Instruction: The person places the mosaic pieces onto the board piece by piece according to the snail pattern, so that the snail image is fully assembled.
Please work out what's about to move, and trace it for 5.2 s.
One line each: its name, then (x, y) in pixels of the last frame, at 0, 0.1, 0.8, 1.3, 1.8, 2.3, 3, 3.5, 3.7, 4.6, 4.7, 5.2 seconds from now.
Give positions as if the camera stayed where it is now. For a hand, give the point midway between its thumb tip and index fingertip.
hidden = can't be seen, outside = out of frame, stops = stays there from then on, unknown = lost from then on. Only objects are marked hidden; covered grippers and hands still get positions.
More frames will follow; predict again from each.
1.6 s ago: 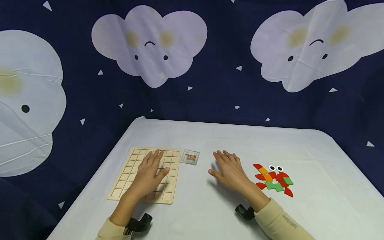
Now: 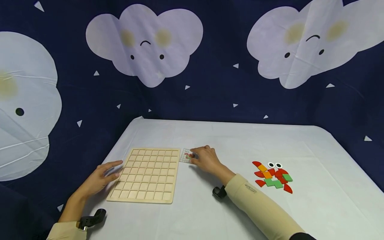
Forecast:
wooden grid board: (148, 174) (148, 174) (148, 174) (148, 174) (151, 175) (169, 176) (197, 177) (207, 177) (210, 177) (215, 176) stops
snail pattern card: (188, 156) (188, 156) (189, 156) (189, 156) (193, 158) (211, 159) (233, 160) (243, 161) (246, 161) (252, 162) stops
left hand: (121, 169) (120, 169) (121, 170) (122, 172) (125, 174) (141, 177) (170, 177) (180, 175) (182, 175) (187, 174) stops
right hand: (190, 156) (190, 156) (191, 156) (190, 157) (195, 159) (213, 160) (237, 161) (246, 161) (249, 162) (255, 162) stops

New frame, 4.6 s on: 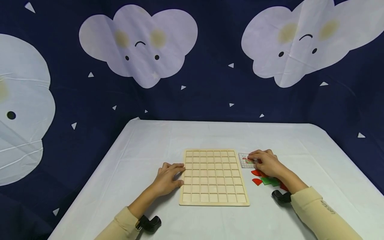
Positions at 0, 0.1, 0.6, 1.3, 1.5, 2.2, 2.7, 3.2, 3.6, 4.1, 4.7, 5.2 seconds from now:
red quarter-circle tile: (284, 187) (284, 187) (284, 187) (284, 187) (284, 187) (284, 187) (284, 186) (284, 186) (279, 183) (243, 167) (226, 164) (226, 165)
right hand: (252, 161) (252, 161) (252, 160) (259, 157) (265, 159) (287, 182) (286, 187) (284, 188) (279, 186) (244, 168) (228, 165) (227, 166)

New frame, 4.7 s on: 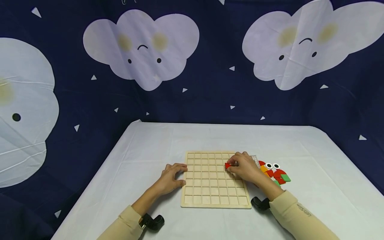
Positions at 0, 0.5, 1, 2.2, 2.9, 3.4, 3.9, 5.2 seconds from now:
red quarter-circle tile: (281, 181) (281, 181) (281, 181) hidden (280, 180) (286, 184) (291, 189) (285, 190)
right hand: (229, 167) (229, 168) (228, 169) (274, 175) (282, 183) (287, 187) (299, 186) (285, 191)

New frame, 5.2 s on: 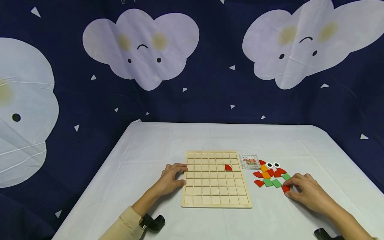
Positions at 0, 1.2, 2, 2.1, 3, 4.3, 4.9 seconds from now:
red quarter-circle tile: (286, 189) (238, 175) (229, 173) stops
orange square tile: (266, 175) (266, 175) (266, 175) (266, 175) hidden (267, 184) (266, 182)
green square tile: (268, 183) hidden hidden hidden hidden (270, 192) (271, 194)
right hand: (285, 191) (239, 176) (229, 175) (229, 176) (248, 169) (269, 182) (268, 182)

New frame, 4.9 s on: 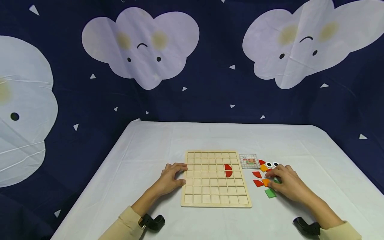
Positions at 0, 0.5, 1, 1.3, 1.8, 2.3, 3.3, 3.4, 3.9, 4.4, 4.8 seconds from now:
orange square tile: (266, 182) (266, 182) (267, 182) (261, 175) (231, 165) (221, 164) stops
right hand: (268, 182) (268, 182) (269, 182) (263, 177) (235, 166) (222, 165) (221, 169) (222, 169) (227, 165) (252, 164) (263, 168)

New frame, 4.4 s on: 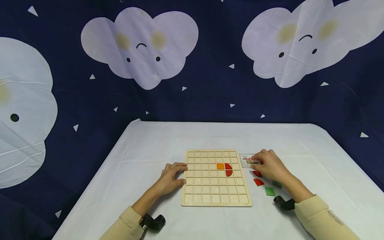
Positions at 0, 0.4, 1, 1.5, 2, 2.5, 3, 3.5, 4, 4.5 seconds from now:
orange square tile: (264, 167) (264, 167) (263, 169) (266, 176) (266, 175) (238, 168) (222, 170) (221, 172) stops
right hand: (252, 163) (263, 167) (265, 170) (268, 178) (268, 176) (241, 170) (223, 171) (223, 174) (222, 175) (230, 169)

